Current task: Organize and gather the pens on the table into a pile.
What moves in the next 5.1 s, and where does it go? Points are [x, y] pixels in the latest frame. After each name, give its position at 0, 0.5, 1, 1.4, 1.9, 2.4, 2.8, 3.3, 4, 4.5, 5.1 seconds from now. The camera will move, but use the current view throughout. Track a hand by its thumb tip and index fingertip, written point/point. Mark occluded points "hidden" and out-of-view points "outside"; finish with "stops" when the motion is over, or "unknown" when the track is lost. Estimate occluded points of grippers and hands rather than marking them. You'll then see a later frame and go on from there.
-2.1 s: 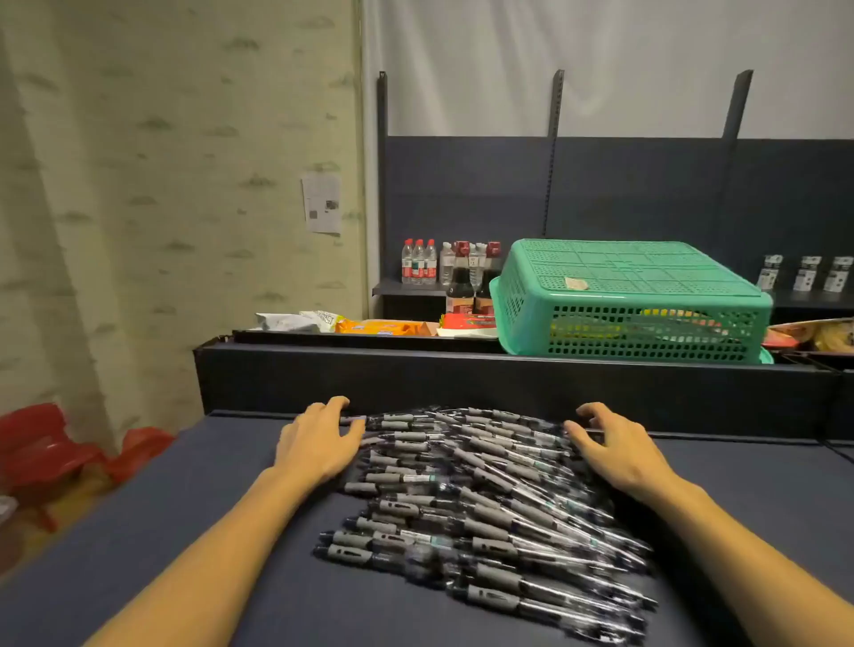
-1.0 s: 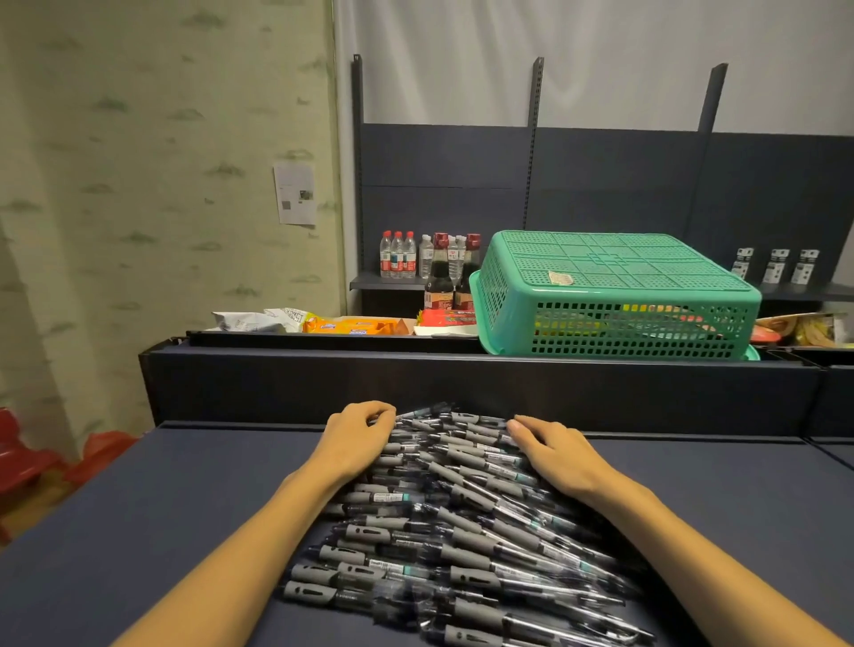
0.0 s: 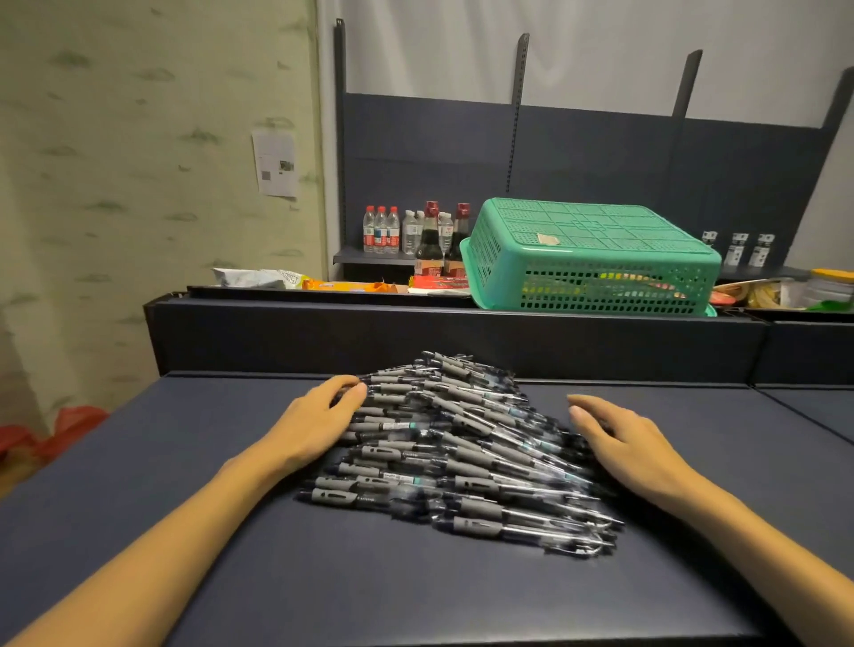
pile of grey and black pens: [451, 454] [462, 457] [455, 459] [457, 459] [469, 458] [457, 461] [457, 461] [458, 464] [480, 466] [476, 454] [465, 451]
left hand: [364, 382]/[365, 374] [404, 393]/[376, 371] [416, 401]/[380, 375] [428, 412]/[386, 379] [427, 431]/[393, 388] [405, 420]/[398, 386] [410, 419]/[394, 386] [417, 425]/[406, 379] [422, 466]/[399, 421] [468, 529]/[426, 457] [463, 525]/[421, 445]
right hand: [571, 409]/[564, 393] [533, 414]/[531, 404] [510, 401]/[519, 383] [493, 395]/[513, 384] [562, 432]/[561, 399] [513, 431]/[518, 394] [499, 418]/[498, 387] [474, 417]/[475, 381] [559, 487]/[540, 426] [527, 566]/[505, 471] [535, 497]/[495, 424]

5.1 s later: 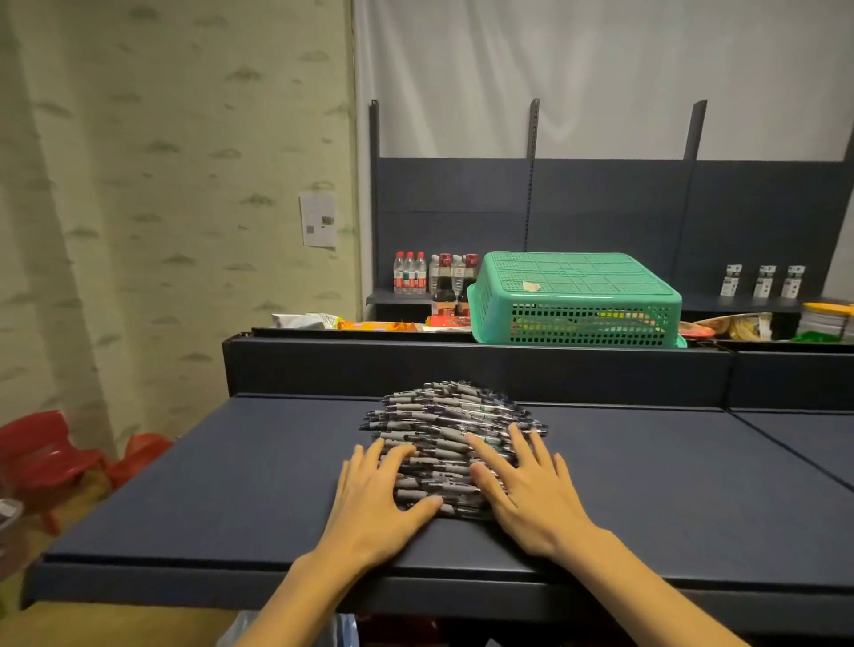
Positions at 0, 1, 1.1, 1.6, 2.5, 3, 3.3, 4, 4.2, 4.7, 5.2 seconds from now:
pile of grey and black pens: [447, 446] [452, 454] [451, 456] [453, 461] [457, 464] [459, 466] [463, 461] [454, 458] [457, 453] [466, 451] [472, 450]
left hand: [442, 496]/[416, 442] [414, 445]/[392, 416] [401, 428]/[384, 409] [391, 400]/[389, 394] [431, 397]/[412, 390] [412, 407]/[396, 398] [412, 428]/[400, 402] [488, 532]/[502, 488] [497, 524]/[506, 469] [491, 529]/[489, 467] [490, 522]/[477, 470]
right hand: [482, 467]/[470, 426] [503, 438]/[502, 413] [507, 430]/[508, 408] [505, 412]/[507, 393] [480, 408]/[487, 393] [507, 413]/[516, 394] [538, 425]/[544, 402] [584, 477]/[585, 453] [592, 472]/[591, 448] [605, 467]/[597, 440] [614, 480]/[601, 451]

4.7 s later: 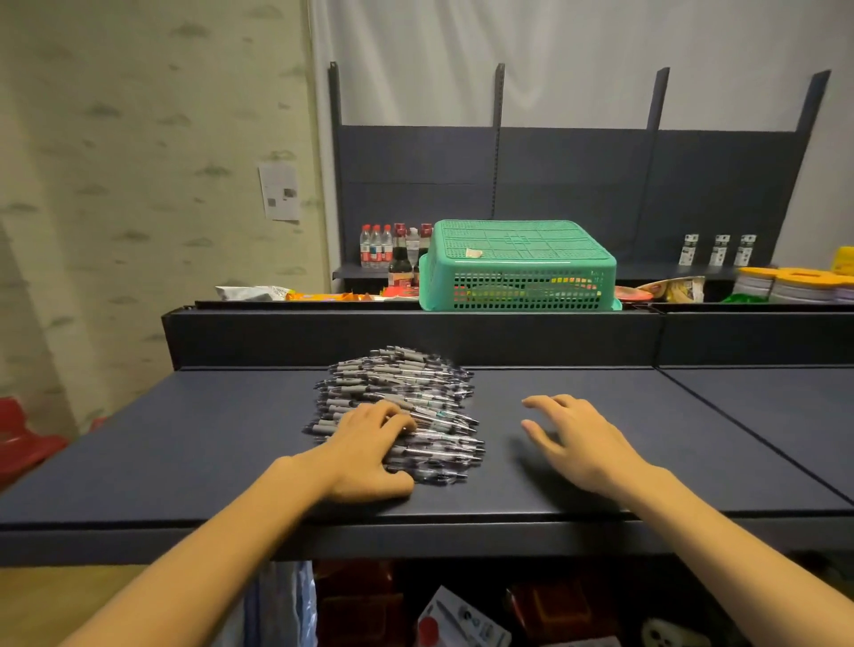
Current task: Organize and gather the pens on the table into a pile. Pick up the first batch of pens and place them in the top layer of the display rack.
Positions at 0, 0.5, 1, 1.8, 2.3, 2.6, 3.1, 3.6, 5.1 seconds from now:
small bunch of grey and black pens: hidden hidden [417, 442] [410, 451] [411, 450] [410, 451] [408, 452] [417, 429] outside
left hand: [413, 478]/[418, 424] [411, 472]/[408, 427] [402, 456]/[401, 433] [406, 458]/[391, 430] [408, 454]/[391, 422] [387, 503]/[377, 443] [391, 493]/[380, 433] [391, 460]/[386, 400] outside/[850, 390]
right hand: [523, 418]/[521, 395] [531, 430]/[524, 405] [525, 413]/[518, 391] [521, 423]/[515, 402] [517, 421]/[511, 401] [522, 423]/[517, 405] [523, 415]/[519, 395] [542, 421]/[540, 401] outside

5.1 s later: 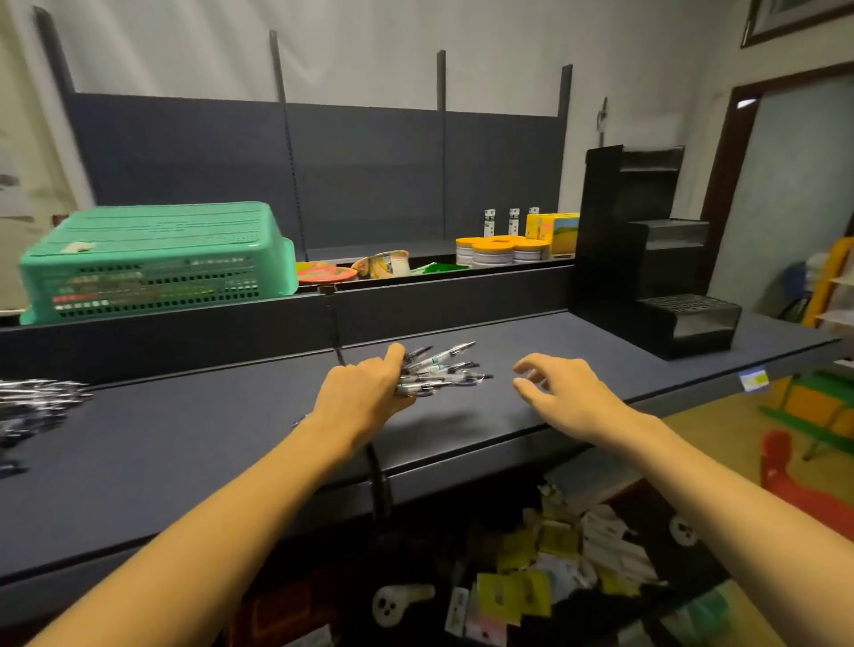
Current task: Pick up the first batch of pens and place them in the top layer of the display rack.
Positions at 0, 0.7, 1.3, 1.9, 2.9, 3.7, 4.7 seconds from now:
small bunch of grey and black pens: [427, 375] [608, 300] [634, 248] [620, 215] [617, 190] [618, 183] [626, 169]
grey and black pen: hidden hidden [696, 237] [725, 189] [681, 133] [625, 116] [619, 126]
left hand: [417, 381]/[398, 353] [601, 318]/[588, 297] [633, 265]/[621, 247] [632, 223]/[604, 217] [629, 198]/[599, 195] [631, 189]/[603, 188] [634, 179]/[617, 177]
right hand: [513, 381]/[510, 369] [650, 300]/[642, 298] [707, 227]/[687, 229] [732, 178]/[723, 188] [692, 121]/[683, 130] [626, 103]/[626, 110] [640, 120]/[632, 124]

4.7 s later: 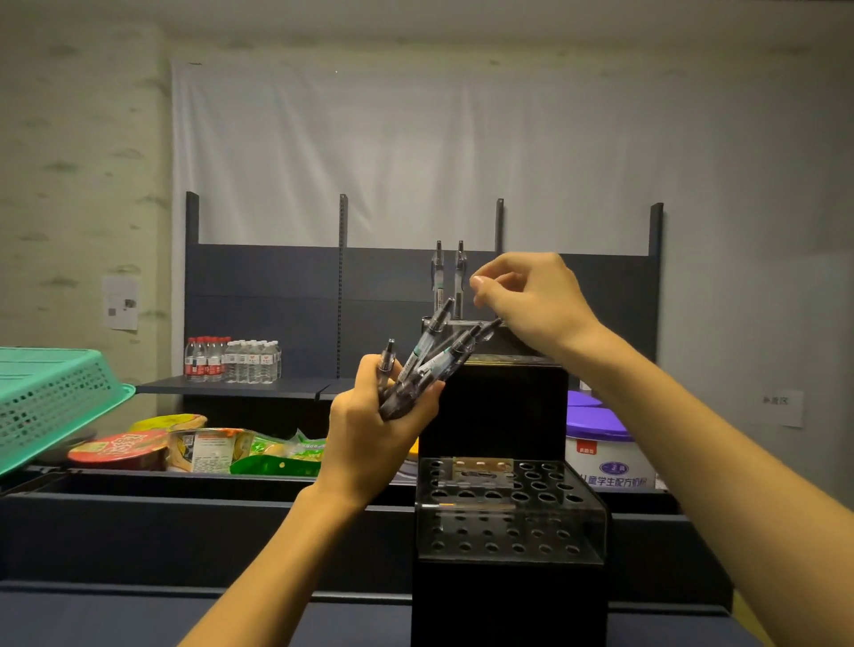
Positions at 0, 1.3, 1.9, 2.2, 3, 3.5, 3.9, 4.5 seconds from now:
small bunch of grey and black pens: [426, 365] [442, 369] [447, 382] [448, 381] [442, 377] [449, 366] [449, 370] [448, 385]
grey and black pen: hidden [557, 267] [499, 265] [480, 281] [488, 279] stops
grey and black pen: hidden hidden hidden hidden hidden [487, 357] [507, 353] [568, 266]
left hand: [441, 387]/[410, 378] [458, 391]/[438, 381] [467, 404]/[442, 385] [466, 403]/[442, 389] [461, 401]/[437, 385] [464, 387]/[444, 377] [470, 392]/[450, 383] [463, 403]/[446, 401]
right hand: [471, 274]/[469, 280] [576, 240]/[572, 249] [498, 240]/[502, 244] [467, 278]/[479, 277] [502, 284]/[500, 283] [492, 338]/[485, 342] [502, 315]/[494, 337] [596, 230]/[598, 240]

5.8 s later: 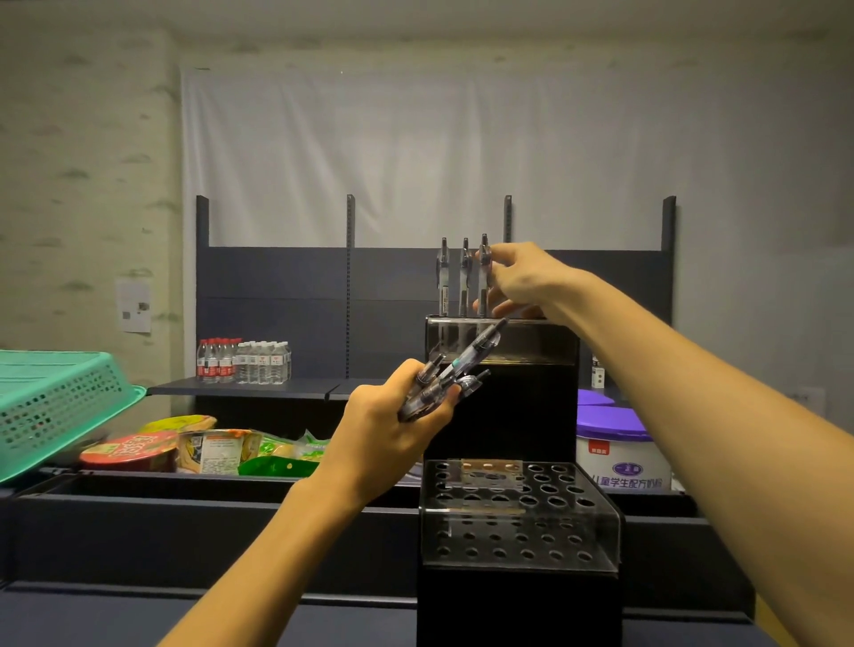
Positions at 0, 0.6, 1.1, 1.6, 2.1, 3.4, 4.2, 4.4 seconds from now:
small bunch of grey and black pens: [444, 379] [445, 358] [449, 340] [451, 356] [467, 380] [480, 393] [494, 358] [494, 358]
grey and black pen: [468, 356] [472, 336] [479, 306] [575, 255] [539, 259] [508, 281] stops
left hand: [460, 393]/[447, 392] [458, 376]/[442, 375] [470, 343]/[453, 348] [480, 362]/[456, 361] [499, 384]/[474, 379] [505, 401]/[478, 382] [525, 369]/[486, 345] [511, 364]/[487, 346]
right hand: [488, 268]/[474, 254] [510, 249]/[501, 251] [485, 286]/[482, 286] [610, 218]/[614, 228] [559, 222]/[570, 225] [514, 252]/[519, 249] [524, 340]/[507, 353] [528, 334]/[509, 345]

